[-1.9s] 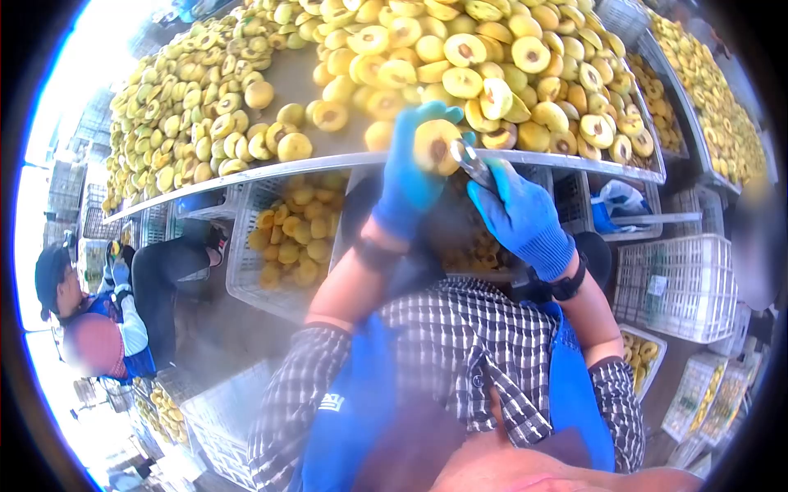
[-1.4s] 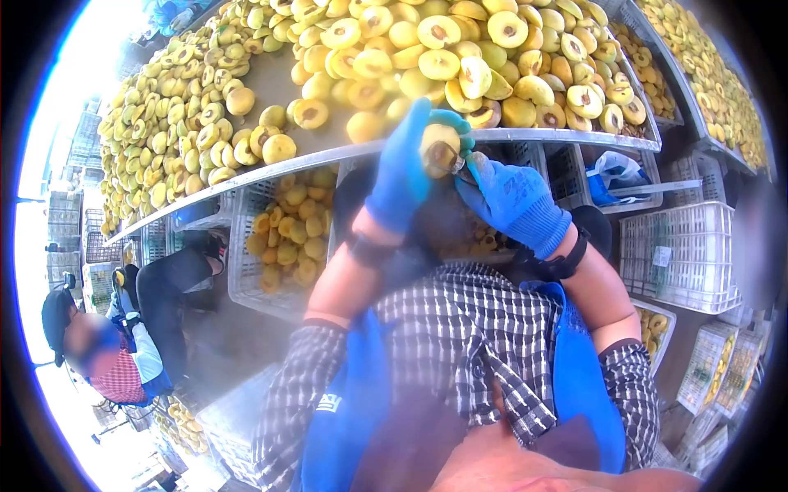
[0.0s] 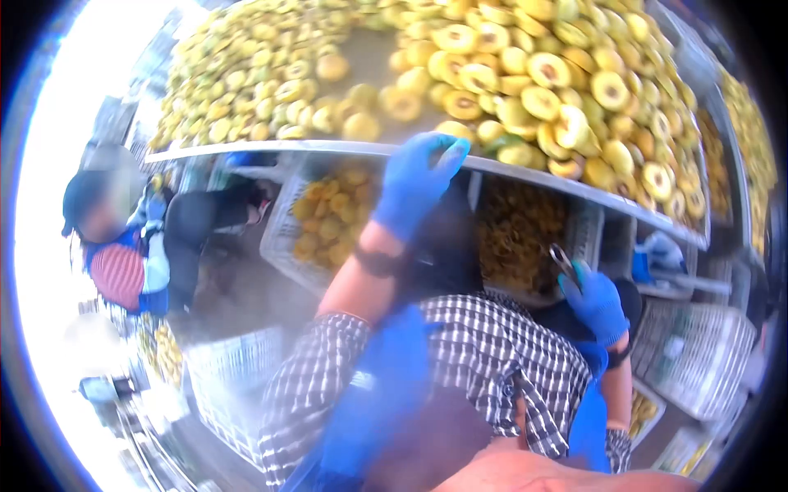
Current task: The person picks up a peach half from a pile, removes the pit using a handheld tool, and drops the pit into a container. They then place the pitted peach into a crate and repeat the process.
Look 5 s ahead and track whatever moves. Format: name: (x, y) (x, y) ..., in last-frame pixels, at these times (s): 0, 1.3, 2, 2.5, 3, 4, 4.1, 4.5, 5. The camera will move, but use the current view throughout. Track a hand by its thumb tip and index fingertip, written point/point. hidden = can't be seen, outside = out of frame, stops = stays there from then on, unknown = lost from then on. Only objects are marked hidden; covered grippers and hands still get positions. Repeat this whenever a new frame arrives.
metal pitting tool: (563, 262) (511, 160) (545, 159) (543, 179) (537, 192) (532, 201) (536, 201) (550, 201) (578, 256)
yellow peach half: (400, 103) (444, 121) (524, 137) (526, 160) (519, 174) (530, 169) (534, 173) (548, 178) hidden
left hand: (454, 151)/(451, 141) (453, 114)/(446, 88) (504, 134)/(516, 107) (545, 171)/(539, 130) (502, 130)/(532, 150) (516, 127)/(541, 157) (530, 134)/(545, 166) (538, 137)/(560, 157) (424, 143)/(420, 134)
right hand: (566, 282)/(573, 271) (512, 187)/(516, 170) (539, 187)/(544, 164) (541, 201)/(551, 189) (538, 222)/(543, 195) (524, 215)/(522, 197) (528, 217)/(535, 192) (548, 217)/(534, 222) (577, 274)/(584, 246)

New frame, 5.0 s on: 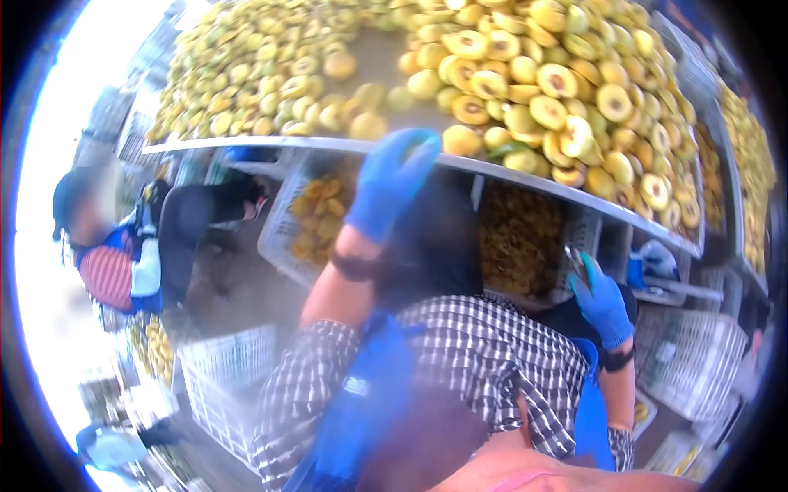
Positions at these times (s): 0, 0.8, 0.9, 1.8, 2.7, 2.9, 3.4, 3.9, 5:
metal pitting tool: (576, 264) (550, 210) (548, 188) (570, 226) (549, 259) (546, 260) (555, 195) (546, 205) (561, 211)
yellow peach half: (368, 127) (481, 129) (504, 145) (563, 187) hidden hidden hidden hidden hidden
yellow peach half: (354, 111) (354, 111) (354, 111) (354, 111) (366, 95) (369, 91) (516, 146) (538, 181) (560, 193)
left hand: (430, 148)/(427, 138) (453, 103)/(487, 96) (472, 111)/(515, 110) (584, 184)/(588, 185) (375, 110)/(364, 93) (395, 118)/(388, 101) (489, 104)/(519, 110) (552, 170)/(557, 155) (557, 160)/(573, 174)
right hand: (575, 283)/(582, 255) (546, 234)/(553, 204) (545, 214)/(553, 190) (571, 236)/(557, 245) (551, 277)/(560, 268) (548, 279)/(556, 268) (549, 220)/(561, 203) (538, 225)/(548, 207) (560, 231)/(541, 237)

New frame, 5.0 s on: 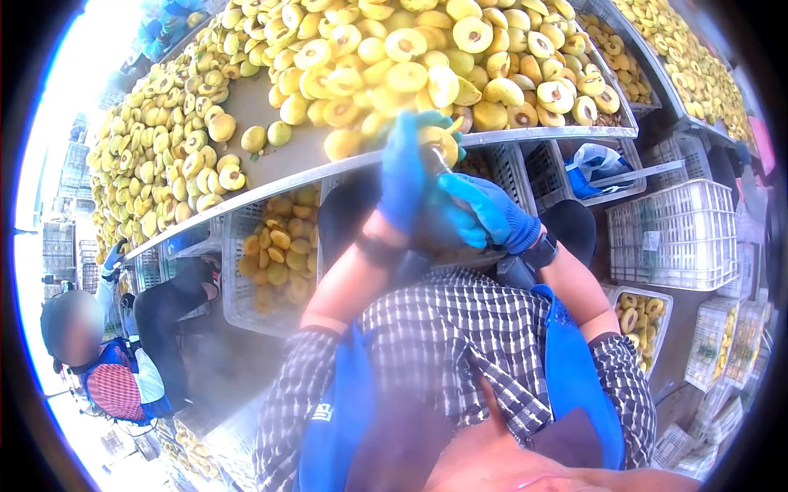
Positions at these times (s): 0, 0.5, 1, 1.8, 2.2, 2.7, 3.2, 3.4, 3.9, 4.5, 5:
metal pitting tool: (443, 165) (489, 211) (460, 220) (419, 147) (443, 156) (440, 136) (435, 153) (441, 156) (441, 160) (460, 184) (487, 213)
yellow peach half: (254, 139) (254, 139) (285, 135) (394, 131) (413, 144) (399, 132) (410, 133) (412, 135) (429, 143) (436, 157) hidden
yellow peach half: (232, 177) (232, 177) (232, 177) (232, 177) (232, 177) (232, 177) (232, 177) (232, 177) (232, 177) (232, 177) (249, 160)
left hand: (416, 119)/(441, 123) (266, 195)/(245, 178) (262, 132)/(258, 125) (377, 116)/(395, 106) (418, 134)/(417, 107) (404, 129)/(403, 103) (427, 131)/(418, 103) (419, 117)/(423, 106) (429, 116)/(447, 124) (432, 131)/(431, 128) (226, 178)/(202, 177)
right hand: (451, 183)/(436, 198) (494, 227)/(502, 217) (467, 237)/(474, 223) (423, 182)/(425, 152) (443, 167)/(448, 149) (444, 168)/(451, 146) (445, 188)/(426, 163) (449, 182)/(433, 158) (439, 177)/(436, 191) (468, 193)/(457, 218) (496, 228)/(487, 201)

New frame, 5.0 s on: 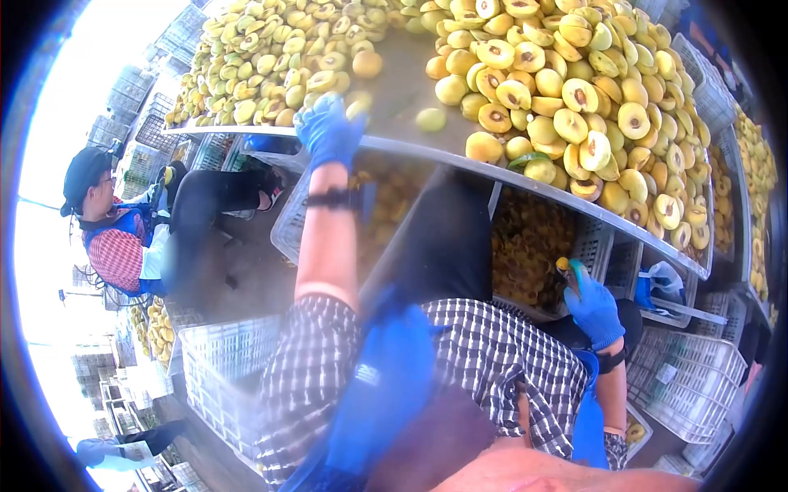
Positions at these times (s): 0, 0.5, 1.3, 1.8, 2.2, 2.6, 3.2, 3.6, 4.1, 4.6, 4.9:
metal pitting tool: (570, 276) (578, 254) (597, 212) (588, 226) (574, 225) (569, 239) (578, 238) (577, 251) (571, 266) (555, 272) (551, 266)
yellow peach half: (395, 110) (443, 106) (575, 199) (574, 194) (576, 202) (577, 212) (584, 218) (576, 233) hidden hidden hidden
left hand: (362, 113)/(337, 98) (443, 102)/(443, 90) (583, 198)/(590, 172) (589, 206)/(593, 176) (584, 193)/(586, 178) (586, 201)/(586, 190) (595, 189)/(597, 213) (598, 214)/(599, 232) (366, 138)/(347, 122) (385, 101)/(380, 83) (448, 129)/(449, 107)
right hand: (571, 292)/(575, 266) (579, 268)/(580, 244) (589, 234)/(605, 216) (576, 251)/(585, 239) (562, 245)/(574, 228) (557, 260)/(574, 227) (577, 250)/(561, 256) (575, 263)/(560, 272) (569, 285)/(573, 270) (553, 288)/(558, 280) (551, 283)/(555, 274)

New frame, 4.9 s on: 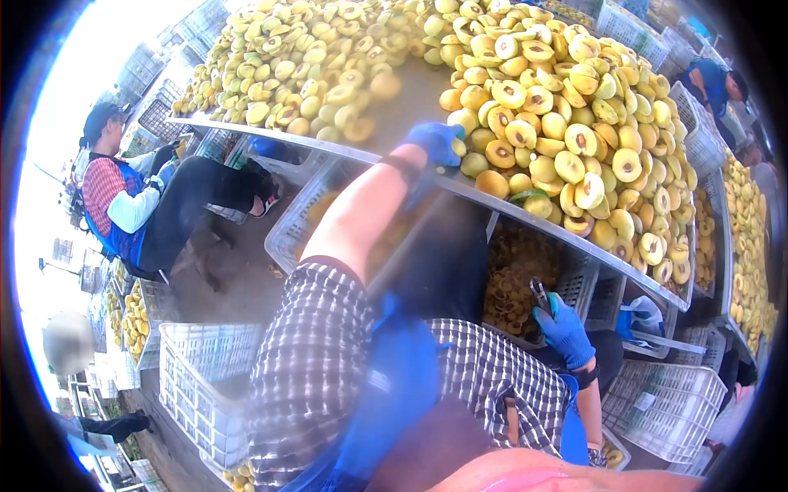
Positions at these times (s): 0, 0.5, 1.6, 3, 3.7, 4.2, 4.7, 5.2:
metal pitting tool: (540, 295) (568, 246) (600, 222) (568, 253) (566, 256) (552, 279) (552, 287) (538, 301)
yellow peach half: (456, 145) (520, 154) (589, 221) (577, 228) (568, 237) (560, 250) hidden hidden
yellow peach half: hidden (358, 129) (358, 129) (358, 129) (358, 129) (358, 129) (358, 129) (389, 135)
left hand: (455, 159)/(458, 138) (497, 125)/(529, 128) (585, 235)/(605, 209) (576, 215)/(585, 211) (578, 198)/(585, 232) (574, 224)/(576, 249) (440, 180)/(435, 171) (365, 127)/(364, 125)
right hand: (540, 311)/(544, 303) (561, 268)/(568, 244) (585, 238)/(588, 232) (558, 269)/(555, 256) (566, 267)/(555, 280) (559, 280)/(538, 292) (555, 300)/(550, 305) (540, 316)/(536, 294)

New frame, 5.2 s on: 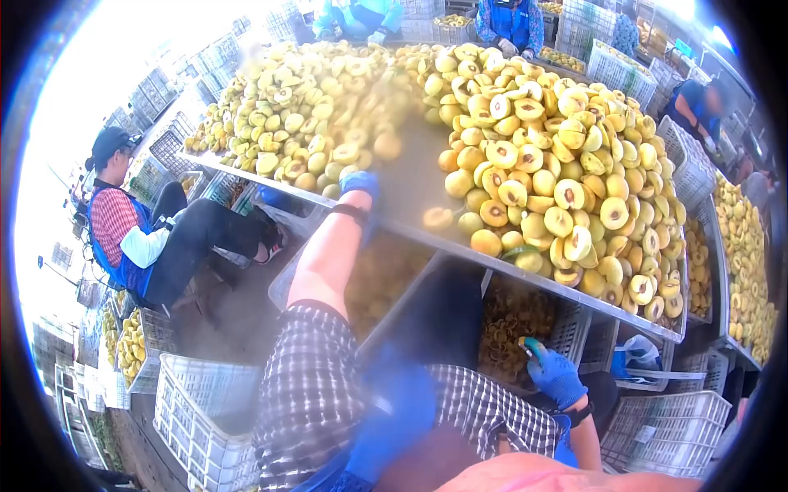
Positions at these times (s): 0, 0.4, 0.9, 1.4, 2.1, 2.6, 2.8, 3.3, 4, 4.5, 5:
metal pitting tool: (531, 349) (543, 338) (550, 331) (570, 312) (538, 305) (547, 303) (540, 312) (553, 326) (555, 341) (572, 318) (575, 303)
yellow peach half: (391, 196) (423, 205) (477, 221) (535, 271) (539, 284) (545, 281) (545, 291) (556, 302) hidden hidden hidden
yellow peach half: (438, 219) (438, 219) (438, 219) (438, 219) (438, 219) (438, 219) (438, 219) (438, 219) (438, 219) (501, 234) (558, 297)
left hand: (369, 187)/(368, 184) (387, 199)/(383, 191) (466, 197)/(481, 196) (552, 271)/(551, 257) (546, 271)/(554, 272) (551, 277)/(554, 256) (555, 271)/(559, 283) (560, 266)/(568, 287) (416, 204)/(395, 190) (507, 237)/(508, 217) (566, 290)/(575, 287)
right hand: (533, 363)/(529, 343) (544, 351)/(545, 329) (549, 337)/(547, 318) (565, 328)/(577, 309) (535, 322)/(550, 299) (538, 321)/(542, 309) (539, 329)/(545, 312) (554, 332)/(541, 332) (554, 355)/(557, 346) (554, 333)/(560, 325) (566, 310)/(570, 308)

